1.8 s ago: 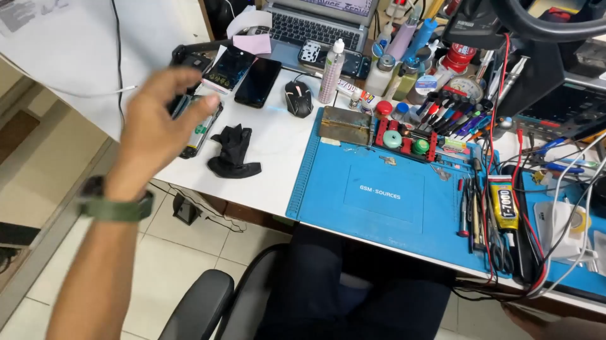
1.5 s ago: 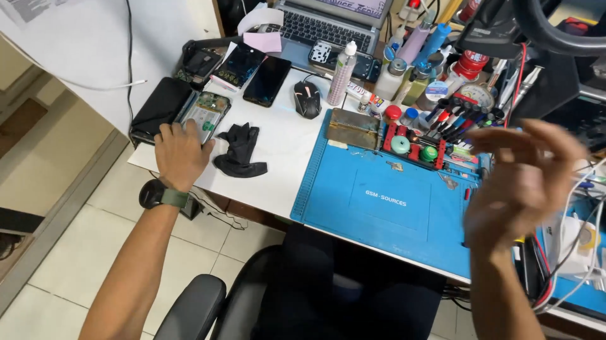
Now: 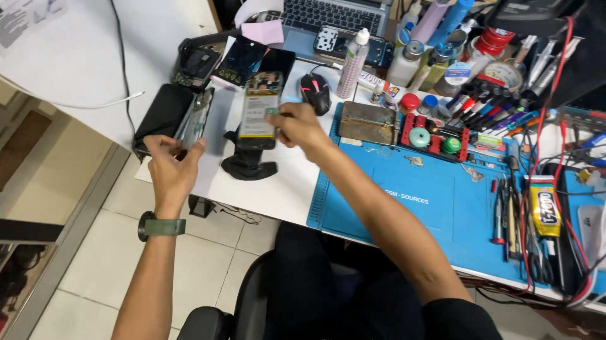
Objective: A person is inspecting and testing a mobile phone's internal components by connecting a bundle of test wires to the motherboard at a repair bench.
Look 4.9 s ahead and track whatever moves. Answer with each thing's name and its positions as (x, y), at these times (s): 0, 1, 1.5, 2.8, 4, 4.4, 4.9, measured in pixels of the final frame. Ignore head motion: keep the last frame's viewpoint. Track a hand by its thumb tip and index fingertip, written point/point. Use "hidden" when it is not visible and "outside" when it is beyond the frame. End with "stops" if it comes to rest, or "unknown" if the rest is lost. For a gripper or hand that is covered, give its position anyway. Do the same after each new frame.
opened OPPO phone with copper-patched motherboard: (259, 110) (437, 215) (440, 222) (422, 228) (429, 232) (424, 231) (416, 230)
opened phone with greenish motherboard: (195, 121) (222, 135) stops
left hand: (202, 141)/(173, 142) (354, 232)/(362, 207) unknown
right hand: (270, 118)/(270, 123) (446, 237)/(440, 231) (451, 244)/(444, 236) (430, 221)/(447, 199) (450, 219)/(446, 188) (440, 213)/(436, 196) (436, 214)/(429, 197)

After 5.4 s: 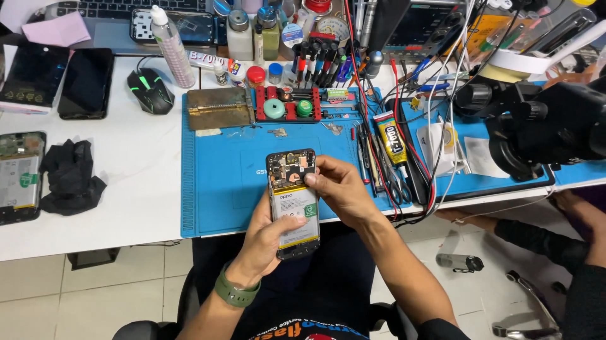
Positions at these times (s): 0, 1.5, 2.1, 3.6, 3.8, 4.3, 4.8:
opened OPPO phone with copper-patched motherboard: (294, 203) (194, 150) (221, 135) (254, 187) (269, 184) stops
bundle of red and black test wires: (407, 220) (407, 220) (407, 220) (410, 219) (400, 218) (386, 236) (389, 240)
left hand: (304, 217)/(300, 185) (175, 114)/(240, 102) (212, 124)/(267, 101) (248, 172)/(288, 153) (239, 169)/(281, 157) (237, 171)/(268, 147) (243, 170)/(275, 147)
right hand: (306, 176)/(300, 169) (350, 203)/(340, 220) (415, 224)/(421, 225) (412, 214)/(418, 216) (423, 209)/(424, 216) (444, 227)/(446, 220) (432, 228)/(429, 227)

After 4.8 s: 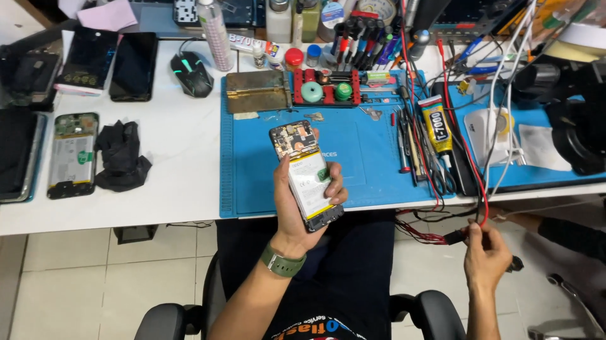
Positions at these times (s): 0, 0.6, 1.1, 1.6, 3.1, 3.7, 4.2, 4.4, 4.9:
opened OPPO phone with copper-patched motherboard: (307, 176) (316, 179) (323, 185) (326, 181) (306, 164) (311, 168) stops
bundle of red and black test wires: (431, 235) (443, 224) (445, 215) (453, 269) (542, 267) outside (547, 270) (531, 269) (508, 259)
left hand: (287, 156)/(319, 134) (304, 164)/(337, 142) (313, 169)/(344, 148) (318, 166)/(348, 148) (314, 151)/(293, 150) (429, 263)/(444, 257) (474, 264)/(487, 284) (464, 263)/(475, 281) (435, 256)/(450, 265)
right hand: (477, 225)/(472, 223) (458, 222)/(450, 231) (463, 213)/(463, 218) (465, 251)/(458, 253) (536, 273)/(518, 256) (598, 286)/(583, 269) (524, 248)/(518, 231) (514, 240)/(513, 231) (494, 230)/(492, 222)

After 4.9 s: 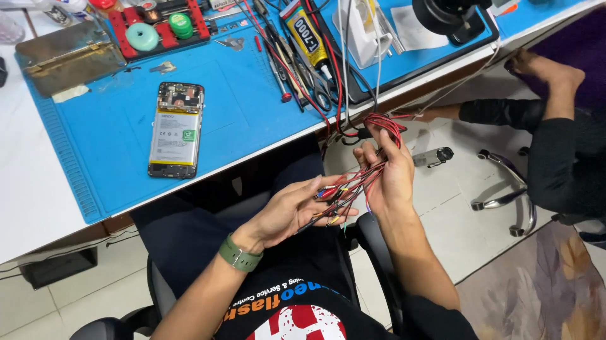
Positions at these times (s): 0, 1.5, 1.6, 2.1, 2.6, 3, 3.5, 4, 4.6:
bundle of red and black test wires: (379, 156) (367, 146) (367, 147) (366, 143) (365, 140) (370, 142) (377, 148) (387, 150) (380, 148)
left hand: (323, 179)/(348, 180) (306, 193)/(319, 176) (301, 190)/(318, 178) (301, 191)/(295, 173) (324, 208)/(323, 202) (285, 181)/(284, 160) (267, 177)/(304, 166) (305, 216)/(309, 187) (299, 199)/(289, 174)
right hand: (382, 131)/(380, 123) (378, 119)/(375, 111) (378, 119)/(375, 111) (374, 116)/(375, 105) (369, 113)/(368, 104) (383, 112)/(369, 97) (396, 113)/(382, 96) (409, 115)/(392, 98) (403, 117)/(389, 104)

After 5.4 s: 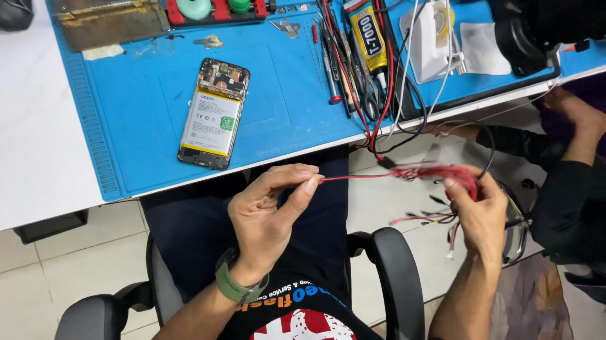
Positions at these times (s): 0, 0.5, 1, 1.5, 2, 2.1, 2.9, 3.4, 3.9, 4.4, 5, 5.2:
opened OPPO phone with copper-patched motherboard: (214, 113) (214, 113) (222, 110) (244, 156) (284, 203) (288, 211) (217, 217) (219, 190) (212, 180) (255, 170) (132, 186) (129, 189)
bundle of red and black test wires: (445, 178) (356, 167) (386, 139) (379, 144) (363, 162) (367, 161) (369, 165) (347, 174) (367, 171) (391, 202) (338, 173) (324, 171)
black probe cable: hidden hidden hidden hidden (419, 146) (419, 146) (389, 145) (401, 197) (406, 225) (427, 224) (368, 20) hidden
left hand: (314, 183)/(313, 179) (306, 190)/(303, 184) (251, 122)/(209, 84) (237, 152)/(270, 118) (297, 206)/(322, 174) (302, 217)/(324, 189) (176, 207)/(234, 162) (151, 168)/(232, 136) (139, 157)/(207, 114) (150, 121)/(271, 81) (35, 180)/(112, 123) (42, 179)/(109, 124)
right hand: (448, 184)/(460, 171) (316, 194)/(313, 177) (338, 131)/(330, 130) (316, 122)/(309, 119) (322, 185)/(322, 186) (321, 196)/(319, 198) (379, 141)/(377, 142) (399, 184)/(395, 190) (397, 250)/(392, 256) (423, 229)/(420, 225) (356, 39)/(354, 45) (336, 38)/(349, 31)

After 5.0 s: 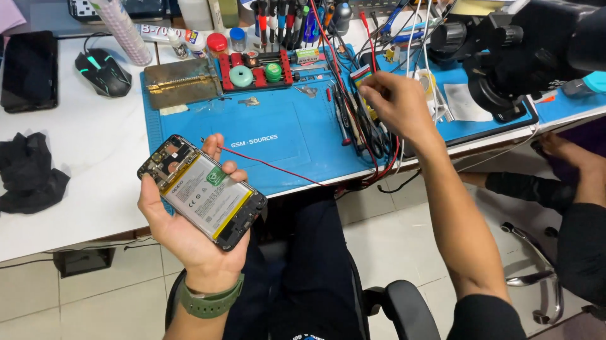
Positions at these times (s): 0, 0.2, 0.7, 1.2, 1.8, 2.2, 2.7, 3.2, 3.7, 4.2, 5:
opened OPPO phone with copper-patched motherboard: (202, 192) (197, 197) (181, 192) (171, 199) (175, 184) (175, 193) (213, 208) (224, 207) (226, 206) (219, 205) (220, 209)
bundle of red and black test wires: (350, 185) (340, 185) (294, 179) (270, 183) (268, 190) (281, 203) (327, 199) (341, 197) (347, 195) stops
small black cleaning brush: hidden (366, 68) outside outside outside outside (247, 226) (250, 222) (252, 218) (236, 245) (265, 233)
left hand: (147, 181)/(194, 148) (146, 184)/(188, 151) (139, 178)/(169, 161) (131, 186)/(160, 170) (136, 165)/(185, 143) (135, 177)/(167, 160) (188, 190)/(217, 169) (201, 191)/(227, 169) (205, 189)/(231, 167) (200, 191)/(222, 170) (199, 193)/(224, 170)
right hand: (360, 97)/(359, 101) (345, 98)/(355, 93) (246, 14)/(237, 1) (207, 12)/(211, 10) (206, 2)/(208, 1) (227, 35)/(219, 8) (264, 252)/(259, 225) (272, 245)/(266, 222) (279, 243)/(267, 225) (282, 253)/(257, 243) (292, 257)/(276, 239)

